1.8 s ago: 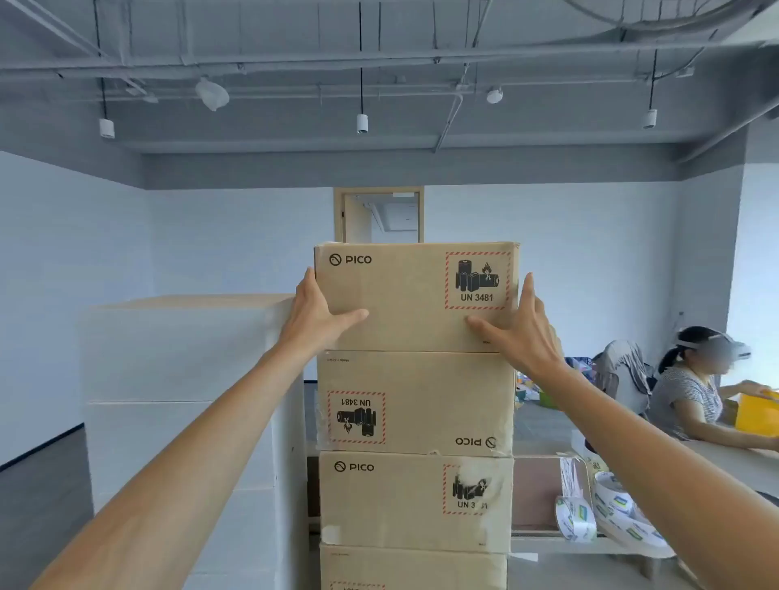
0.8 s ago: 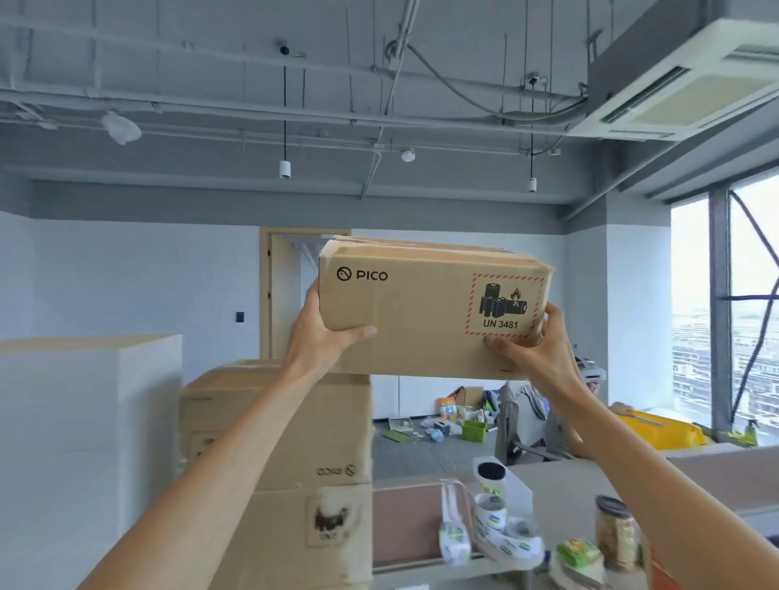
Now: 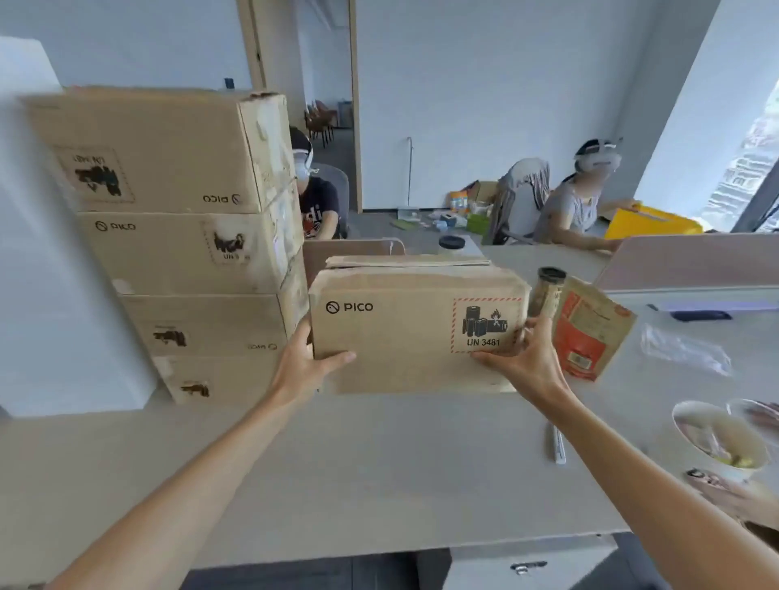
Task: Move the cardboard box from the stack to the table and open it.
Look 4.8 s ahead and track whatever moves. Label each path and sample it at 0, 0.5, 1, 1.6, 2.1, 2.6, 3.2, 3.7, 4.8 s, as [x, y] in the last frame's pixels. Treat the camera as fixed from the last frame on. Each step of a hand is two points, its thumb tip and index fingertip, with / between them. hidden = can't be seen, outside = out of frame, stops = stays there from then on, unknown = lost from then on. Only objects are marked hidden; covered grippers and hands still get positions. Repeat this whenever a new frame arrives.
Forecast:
brown PICO cardboard box: [417, 328] [409, 415] [409, 425] [412, 433] [412, 443] [414, 428] [409, 411] [409, 413] [413, 404]
left hand: [353, 361]/[330, 315] [337, 455]/[331, 425] [337, 427]/[333, 425] [335, 477]/[346, 472] [345, 470]/[367, 448] [356, 405]/[368, 382] [357, 364]/[364, 337] [371, 398]/[373, 355] [337, 390]/[341, 379]
right hand: [473, 359]/[515, 332] [462, 443]/[488, 438] [482, 404]/[484, 428] [480, 473]/[478, 470] [483, 456]/[475, 440] [462, 408]/[463, 378] [450, 369]/[448, 350] [421, 391]/[436, 369] [506, 379]/[509, 371]

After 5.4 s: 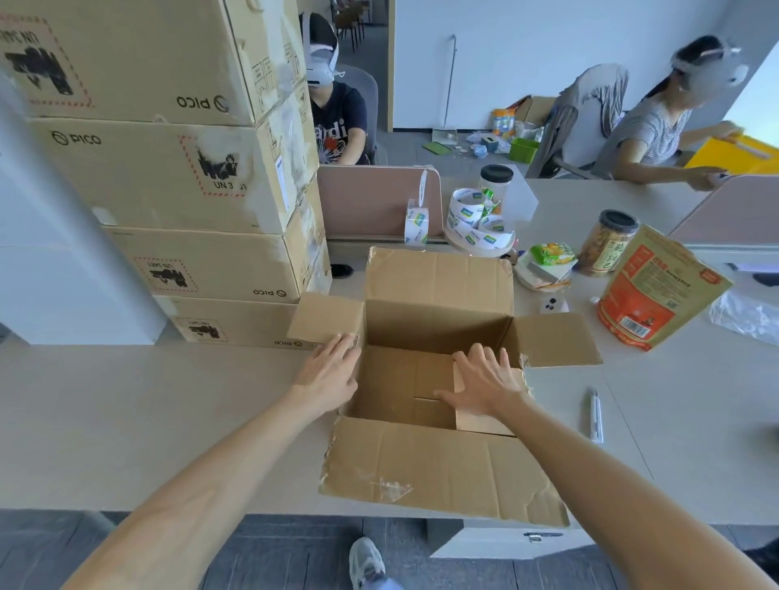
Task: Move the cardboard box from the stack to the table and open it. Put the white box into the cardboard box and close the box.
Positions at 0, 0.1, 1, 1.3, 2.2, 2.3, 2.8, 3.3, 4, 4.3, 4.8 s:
brown PICO cardboard box: [435, 377] [436, 379] [439, 376] [436, 376] [446, 418] stops
left hand: [351, 373]/[357, 341] [352, 375]/[358, 342] [348, 384]/[360, 347] [351, 376]/[363, 341] [353, 395]/[359, 361] [333, 400]/[339, 366] [84, 430]/[84, 383] outside outside outside outside
right hand: [436, 392]/[460, 365] [451, 377]/[463, 355] [534, 341]/[530, 363] [578, 364]/[567, 345] [470, 378]/[469, 372] [442, 380]/[440, 370] [177, 390]/[174, 353] outside outside outside outside

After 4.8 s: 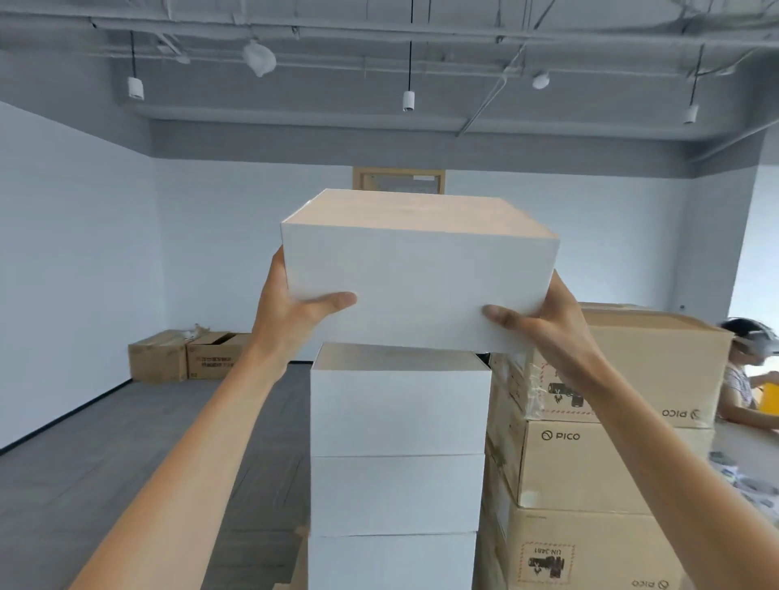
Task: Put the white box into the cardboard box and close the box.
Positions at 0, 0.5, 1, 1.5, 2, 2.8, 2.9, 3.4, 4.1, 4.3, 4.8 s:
white box: [419, 274] [675, 269] outside outside outside outside outside outside outside stops
left hand: [353, 298]/[312, 246] [622, 298]/[562, 231] outside outside outside outside outside outside outside outside outside
right hand: [487, 310]/[503, 264] outside outside outside outside outside outside outside outside outside outside

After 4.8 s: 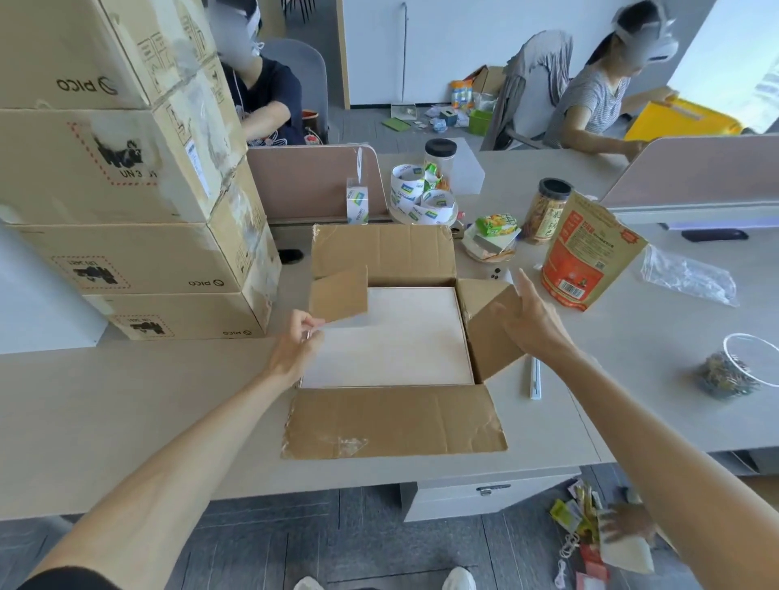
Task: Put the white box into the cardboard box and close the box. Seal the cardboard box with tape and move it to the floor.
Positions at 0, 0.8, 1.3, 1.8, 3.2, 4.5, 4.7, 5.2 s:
brown PICO cardboard box: [389, 341] [392, 345] [392, 344] [390, 342] [389, 326] [353, 331] stops
left hand: [324, 333]/[318, 328] [362, 411]/[363, 394] [348, 449]/[361, 414] [352, 371]/[331, 363] [295, 263]/[321, 284] [346, 268]/[348, 262] [340, 230]/[338, 222] [339, 180]/[339, 182]
right hand: [495, 304]/[515, 271] [511, 315]/[522, 300] [512, 307]/[523, 302] [429, 334]/[427, 329] [471, 239]/[447, 271] [379, 269]/[379, 255] [370, 233]/[374, 224] [356, 177]/[359, 187]

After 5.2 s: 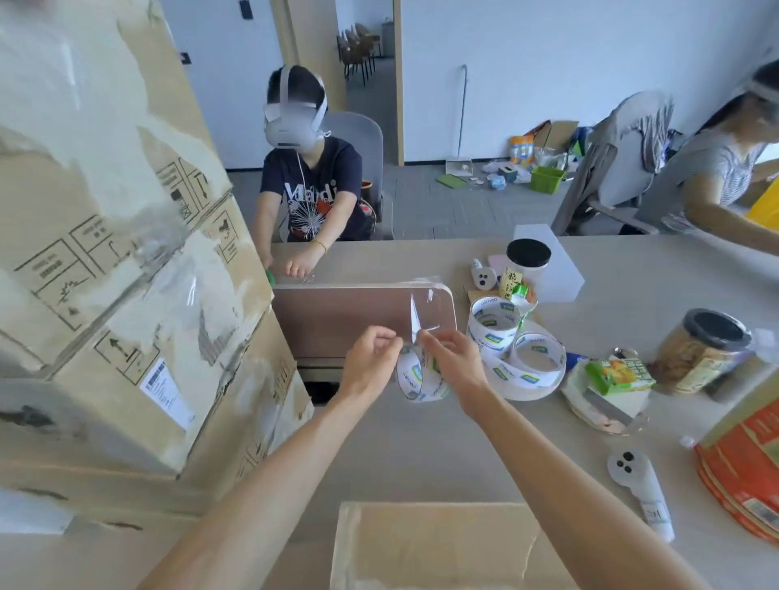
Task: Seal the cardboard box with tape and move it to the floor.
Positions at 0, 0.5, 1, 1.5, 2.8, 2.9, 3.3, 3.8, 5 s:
roll of clear tape: [421, 373] [438, 372] [497, 367] [455, 547] outside outside outside outside outside
left hand: [398, 337]/[398, 336] [422, 292]/[420, 295] [472, 288]/[461, 284] [358, 466]/[348, 465] outside outside outside outside outside
right hand: [423, 332]/[426, 344] [435, 332]/[437, 343] [493, 325]/[490, 330] [424, 511]/[422, 475] outside outside outside outside outside

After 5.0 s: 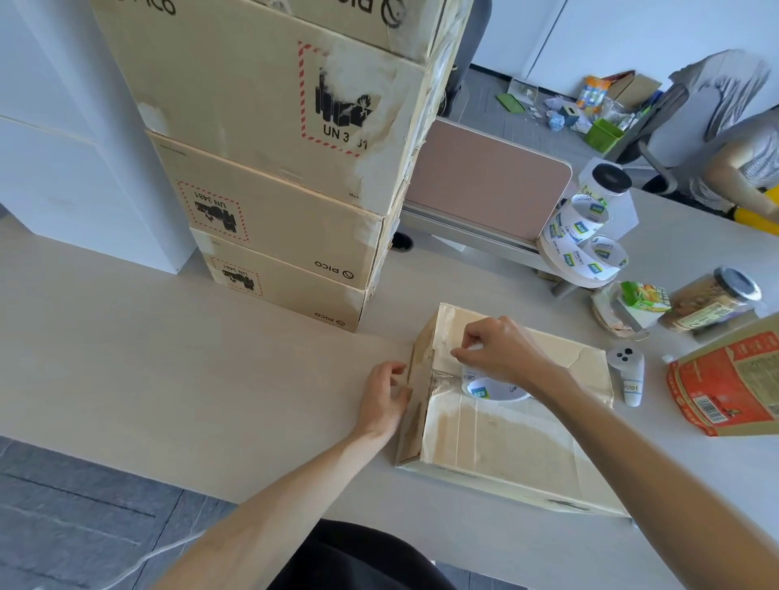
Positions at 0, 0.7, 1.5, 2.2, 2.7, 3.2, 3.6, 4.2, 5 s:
roll of clear tape: [494, 381] [486, 383] [509, 381] [510, 373] [559, 389] [565, 390] [595, 391] [661, 429] [664, 437]
left hand: [404, 388]/[406, 370] [458, 418]/[447, 379] [486, 399]/[476, 338] [484, 395]/[476, 344] [479, 393]/[467, 341] [504, 411]/[492, 337] [507, 407]/[493, 336] [506, 405]/[493, 346] [505, 405]/[491, 346]
right hand: [454, 350]/[473, 359] [465, 341]/[474, 357] [510, 360]/[521, 372] [501, 349]/[507, 357] [534, 369]/[524, 362] [547, 366]/[579, 381] [573, 368]/[590, 371] [649, 407]/[627, 388] [646, 415]/[656, 416]

